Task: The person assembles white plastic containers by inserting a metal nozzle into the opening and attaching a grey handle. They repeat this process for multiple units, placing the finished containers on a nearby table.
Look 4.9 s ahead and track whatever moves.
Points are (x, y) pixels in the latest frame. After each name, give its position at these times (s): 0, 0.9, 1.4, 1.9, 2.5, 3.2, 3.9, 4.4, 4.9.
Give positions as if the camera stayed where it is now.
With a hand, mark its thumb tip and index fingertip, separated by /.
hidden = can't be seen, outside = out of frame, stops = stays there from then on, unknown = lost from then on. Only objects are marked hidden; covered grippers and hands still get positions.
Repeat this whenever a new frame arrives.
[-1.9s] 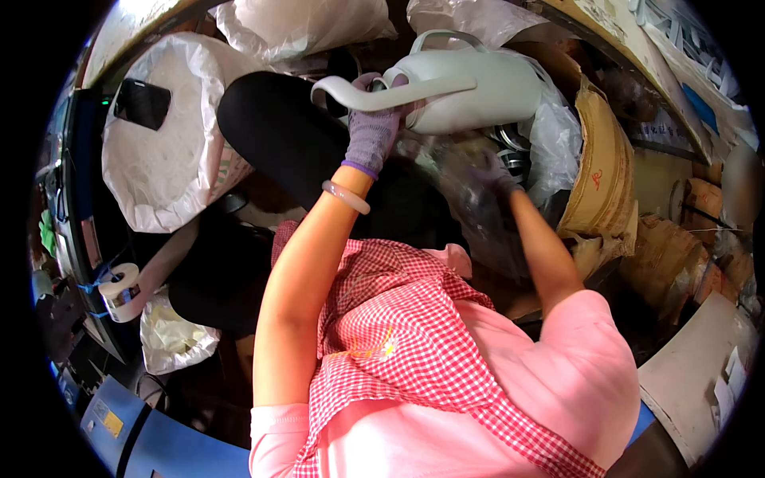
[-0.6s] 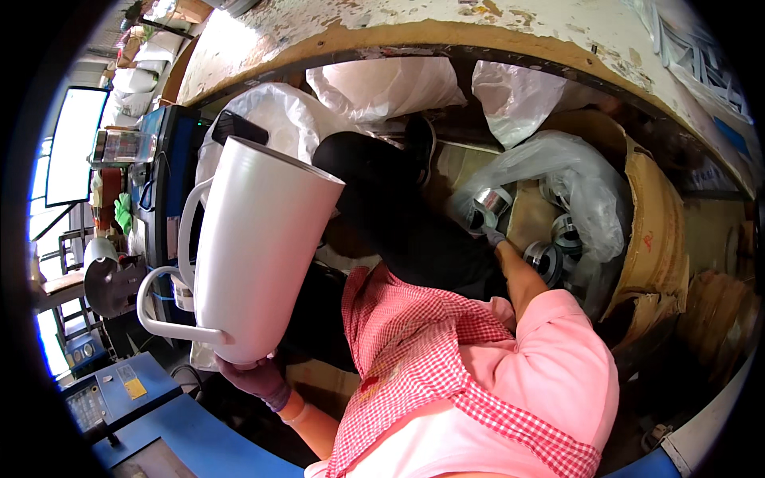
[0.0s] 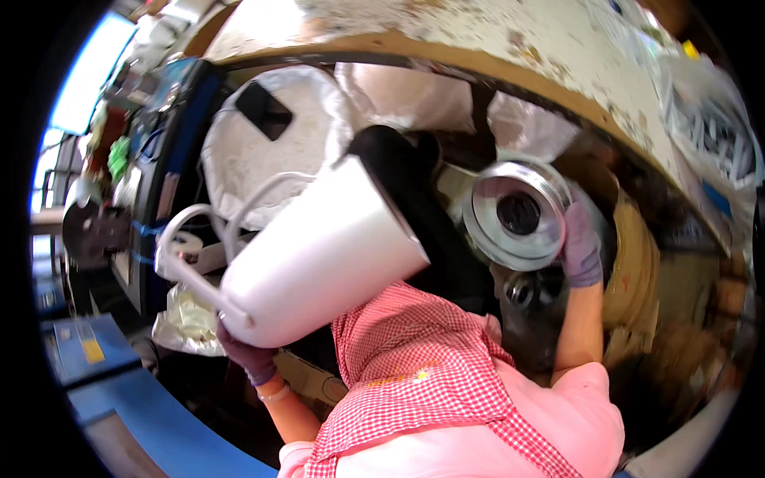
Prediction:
white plastic thermos shell: (320, 253) (285, 254) (310, 320) (249, 243) (249, 322) outside outside stops
round thermos base with metal band: (516, 215) (423, 140) (410, 302) (351, 149) (324, 80) (305, 30) outside stops
bunch of grey plastic handles: (721, 137) (721, 137) (721, 137) (721, 137) (721, 137) (721, 137) (721, 137) (721, 137) (693, 128)
left hand: (225, 322)/(227, 304) (223, 349)/(207, 321) (268, 301)/(265, 278) (205, 292)/(203, 272) (180, 365)/(144, 328) (194, 316)/(185, 301) (216, 310)/(208, 295) (249, 267)/(243, 246) (251, 251)/(245, 224)
right hand: (560, 210)/(545, 200) (433, 164)/(411, 159) (424, 347)/(420, 340) (426, 260)/(377, 133) (334, 287)/(304, 255) outside outside (688, 167)/(694, 165) (720, 137)/(739, 142)

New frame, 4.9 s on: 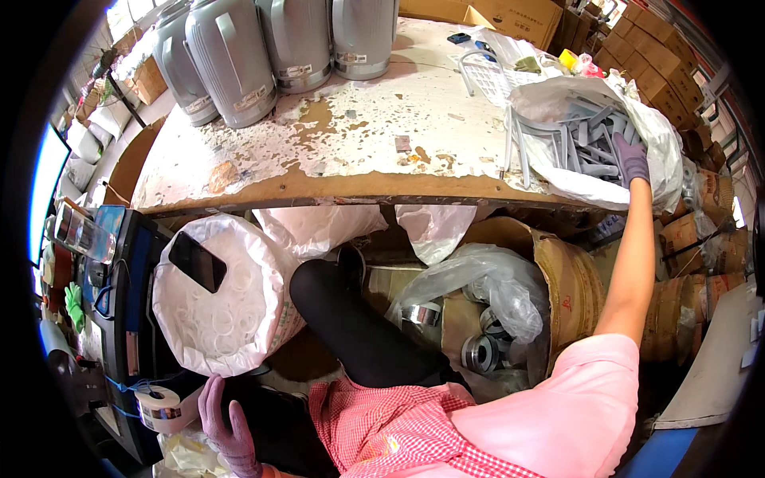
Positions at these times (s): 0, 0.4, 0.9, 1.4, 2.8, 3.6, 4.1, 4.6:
white plastic thermos shell: hidden hidden hidden hidden hidden outside outside (273, 390)
bunch of grey plastic handles: (586, 137) (552, 132) (514, 120) (518, 118) (505, 111) (502, 122) (499, 133) (499, 133)
white plastic bag of handles: (600, 141) (603, 131) (593, 128) (602, 131) (600, 138) stops
left hand: (231, 404)/(218, 381) (242, 416)/(229, 398) (247, 402)/(233, 381) (233, 425)/(222, 411) (247, 443)/(234, 429) outside outside outside
right hand: (614, 129)/(635, 119) (552, 123)/(576, 109) (508, 123)/(512, 105) (519, 133)/(522, 96) (566, 136)/(565, 127) (510, 98)/(515, 91) (402, 242)/(376, 219) (299, 375)/(282, 366)

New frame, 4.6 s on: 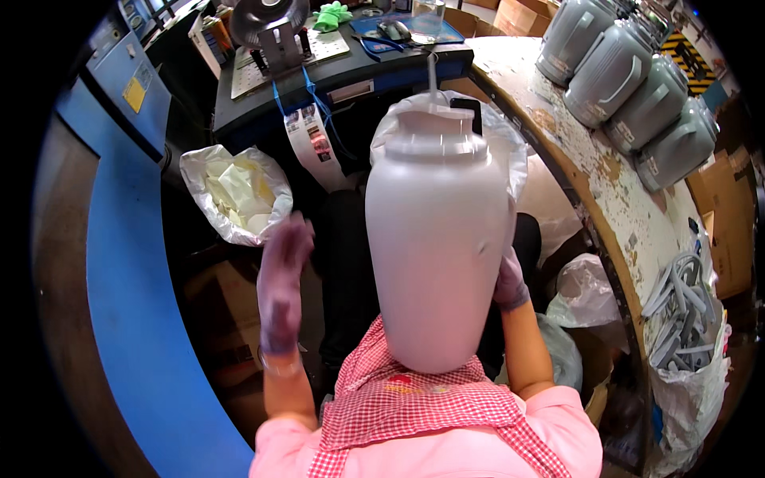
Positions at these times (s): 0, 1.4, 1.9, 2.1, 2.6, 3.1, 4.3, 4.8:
white plastic thermos shell: (436, 245) (435, 260) (384, 275) (370, 250) (320, 246) (331, 237) (388, 237) (400, 241)
small white plastic sprue: (433, 90) (436, 215) (450, 352) (447, 337) (418, 358) hidden hidden hidden
translucent white sealing ring: hidden hidden hidden hidden hidden hidden (408, 239) (422, 192)
left hand: (292, 295)/(300, 230) (457, 244)/(464, 197) (329, 182)/(345, 175) (308, 184)/(312, 167) (204, 214)/(226, 192) (236, 237)/(251, 199) (430, 256)/(405, 205) (425, 253)/(394, 198)
right hand: (476, 262)/(466, 243) (511, 129)/(487, 116) (454, 303)/(434, 302) (453, 333)/(435, 326) (439, 368)/(424, 346) (652, 65)/(660, 52) (418, 250)/(411, 241) (439, 232)/(419, 201)

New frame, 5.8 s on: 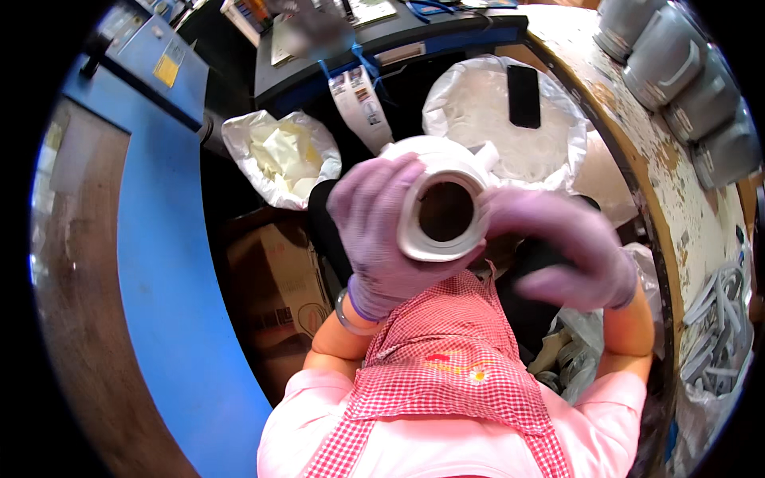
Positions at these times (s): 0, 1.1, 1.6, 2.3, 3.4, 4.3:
white plastic thermos shell: (440, 203) (450, 169) (443, 174) (442, 179) outside outside
white plastic thermos shell: hidden hidden hidden hidden outside (212, 161)
small printed label sticker: hidden hidden (479, 106) (469, 120) hidden hidden
left hand: (473, 237)/(419, 166) (443, 264)/(395, 221) (432, 264)/(385, 219) (430, 266)/(384, 221) (292, 3)/(274, 10) (290, 235)/(283, 209)
right hand: (529, 239)/(517, 180) (389, 141)/(388, 134) (508, 108)/(504, 114) (508, 114)/(522, 120) (535, 14)/(524, 14) outside

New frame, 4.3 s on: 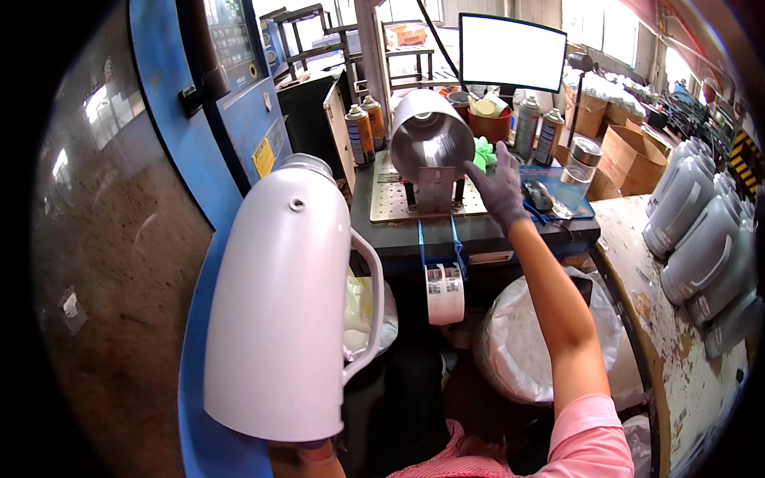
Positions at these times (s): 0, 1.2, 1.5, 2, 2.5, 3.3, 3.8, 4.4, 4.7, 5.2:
white plastic thermos shell: (285, 305) (583, 458) outside outside outside (561, 464) (464, 427) (493, 441) (526, 453) (600, 467)
round thermos base with metal band: hidden hidden hidden hidden hidden outside outside outside (622, 469) (635, 460)
grey U-shaped carry handle: hidden hidden (729, 327) (549, 386) (571, 409) outside (372, 358) (400, 361) (418, 360) (415, 391)
left hand: (351, 410)/(345, 381) (495, 447)/(499, 399) (511, 477)/(525, 455) outside (504, 470)/(519, 456) outside/(508, 439) (403, 403)/(402, 367) (407, 395)/(417, 381) (432, 401)/(444, 390) (443, 422)/(456, 391)

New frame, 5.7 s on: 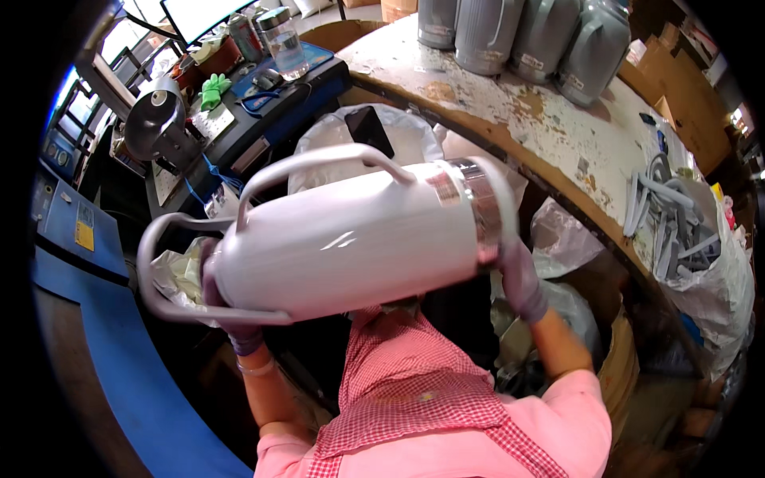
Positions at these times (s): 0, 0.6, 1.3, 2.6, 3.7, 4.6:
white plastic thermos shell: (347, 249) (310, 288) (365, 332) (633, 63) hidden hidden
round thermos base with metal band: (488, 213) (434, 238) (498, 345) hidden hidden hidden
grey U-shaped carry handle: (147, 263) (109, 343) (138, 284) hidden hidden hidden
clear plastic bag of thermos bases: (550, 329) (550, 329) (550, 329) (550, 329) (550, 354) (548, 332)
worn brown cardboard box: (616, 358) (616, 358) (616, 358) (616, 358) (616, 390) (590, 396)
left hand: (217, 291)/(217, 254) (213, 304)/(196, 350) (216, 342)/(183, 316) (284, 279)/(292, 263) (297, 292)/(307, 270) (344, 299)/(353, 270)
right hand: (499, 252)/(471, 233) (436, 233)/(431, 240) (497, 267)/(433, 258) (538, 146)/(546, 130) (564, 383)/(577, 388) (579, 318)/(590, 309)

